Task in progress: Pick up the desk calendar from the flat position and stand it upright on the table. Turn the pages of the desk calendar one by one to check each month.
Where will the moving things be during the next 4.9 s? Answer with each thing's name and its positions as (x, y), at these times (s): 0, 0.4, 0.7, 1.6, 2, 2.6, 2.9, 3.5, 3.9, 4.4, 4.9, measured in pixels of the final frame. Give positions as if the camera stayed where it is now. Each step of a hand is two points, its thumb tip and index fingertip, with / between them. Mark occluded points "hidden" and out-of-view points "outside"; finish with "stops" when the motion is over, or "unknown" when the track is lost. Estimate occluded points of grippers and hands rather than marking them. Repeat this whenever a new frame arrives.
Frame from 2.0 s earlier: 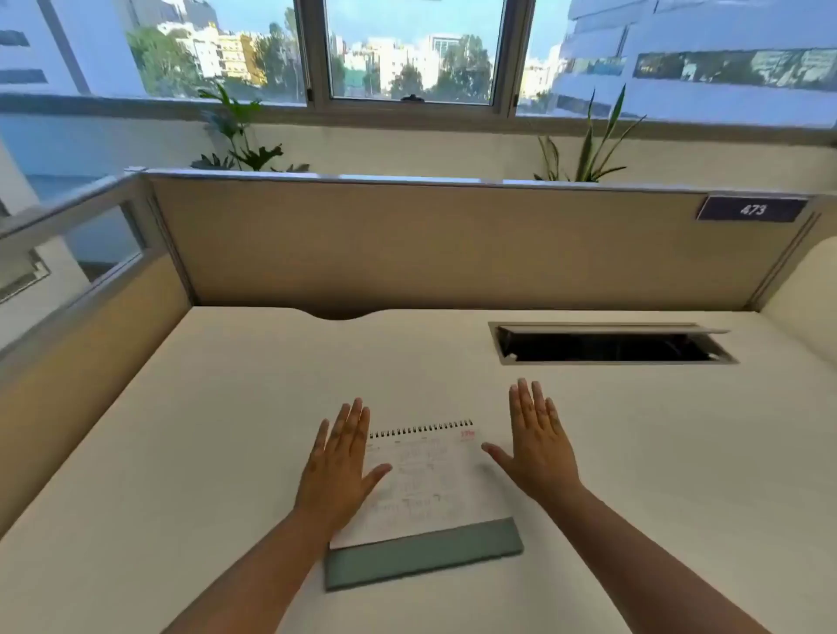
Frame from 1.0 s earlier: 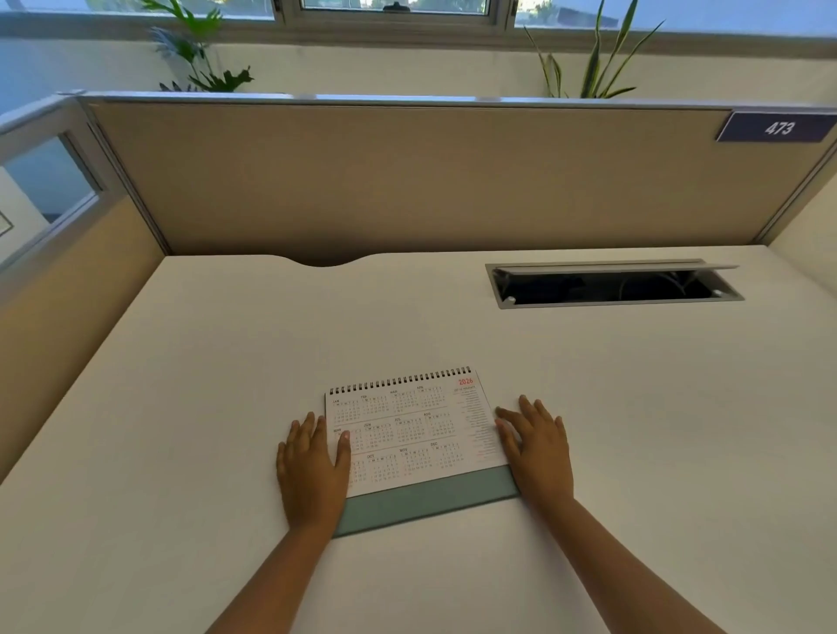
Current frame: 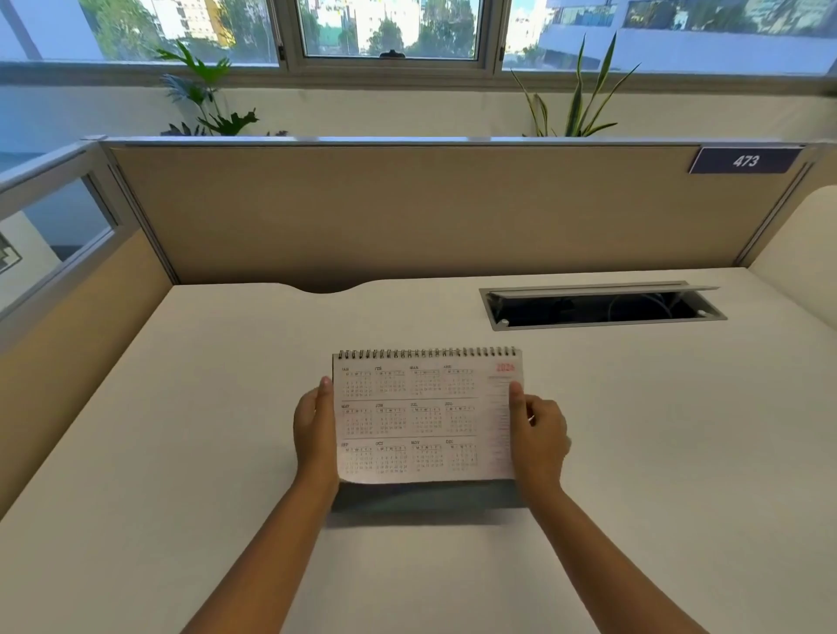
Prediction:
spiral-bound desk calendar: (428, 429) (435, 404) (445, 409) (442, 399) (439, 416) stops
left hand: (324, 377)/(347, 392) (321, 368)/(351, 372) (330, 366)/(363, 372) (357, 412)/(368, 395) (336, 425)/(363, 421) (335, 437)/(358, 425) (337, 437)/(364, 429) (339, 437)/(364, 426) (342, 438)/(365, 427) (342, 438)/(362, 428) (343, 440)/(370, 428)
right hand: (514, 385)/(507, 414) (541, 371)/(526, 399) (524, 369)/(526, 383) (502, 410)/(510, 392) (507, 422)/(525, 409) (495, 453)/(535, 419) (517, 447)/(507, 460) (559, 316)/(515, 309) (559, 373)/(563, 353) (514, 428)/(535, 396) (622, 350)/(530, 337)

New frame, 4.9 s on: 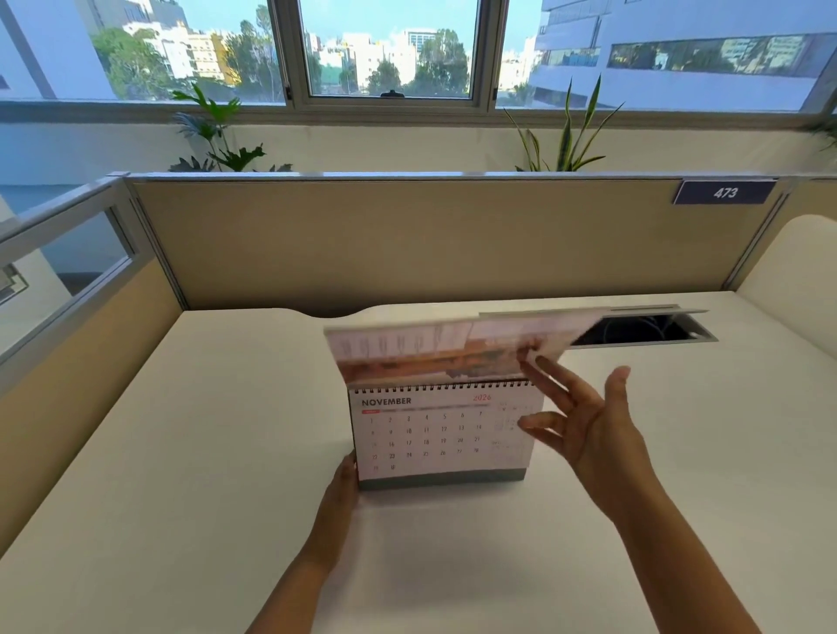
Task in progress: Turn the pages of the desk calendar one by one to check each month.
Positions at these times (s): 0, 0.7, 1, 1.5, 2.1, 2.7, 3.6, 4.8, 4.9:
right hand: (616, 367)/(531, 357) (543, 422)/(527, 414) (534, 444)/(531, 428) (566, 409)/(533, 425) (523, 436)/(531, 441) (533, 451)/(541, 421) (495, 387)/(518, 343) (539, 333)/(499, 351) (499, 356)/(484, 358)

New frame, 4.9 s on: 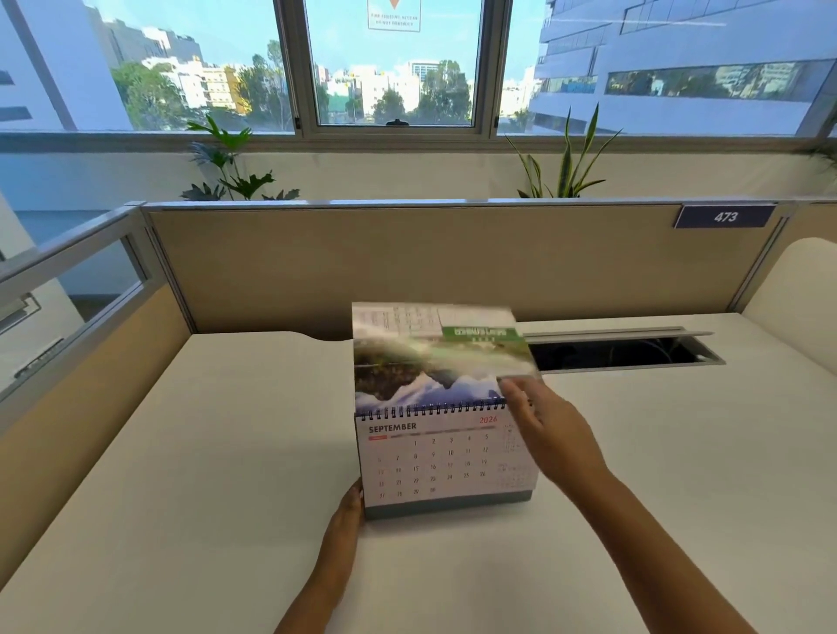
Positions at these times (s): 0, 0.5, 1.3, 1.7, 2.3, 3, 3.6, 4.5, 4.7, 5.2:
right hand: (504, 383)/(489, 384) (537, 444)/(544, 430) (608, 423)/(533, 422) (518, 400)/(501, 390) (539, 457)/(535, 438) (549, 476)/(548, 507) (501, 387)/(481, 393) (543, 456)/(542, 433) (567, 466)/(541, 458) (592, 375)/(539, 363)

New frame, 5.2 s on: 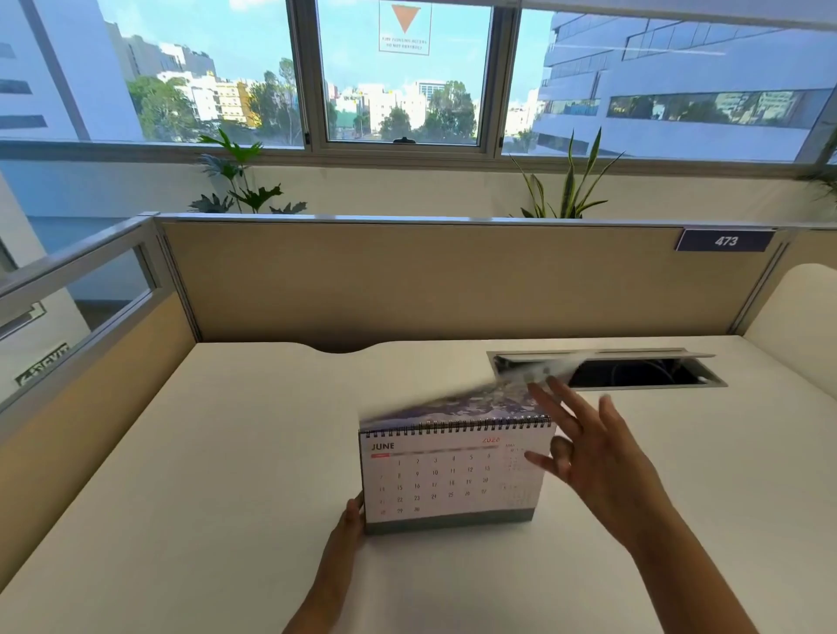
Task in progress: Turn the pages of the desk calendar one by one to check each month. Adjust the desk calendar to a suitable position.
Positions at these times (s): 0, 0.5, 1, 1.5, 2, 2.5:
left hand: (353, 497)/(373, 487) (352, 498)/(367, 492) (356, 499)/(377, 496) (361, 504)/(374, 493) (352, 506)/(364, 491) (342, 507)/(356, 493)
right hand: (596, 395)/(543, 381) (553, 409)/(559, 391) (551, 496)/(521, 499) (544, 481)/(518, 495) (553, 484)/(522, 494) (560, 500)/(537, 485)

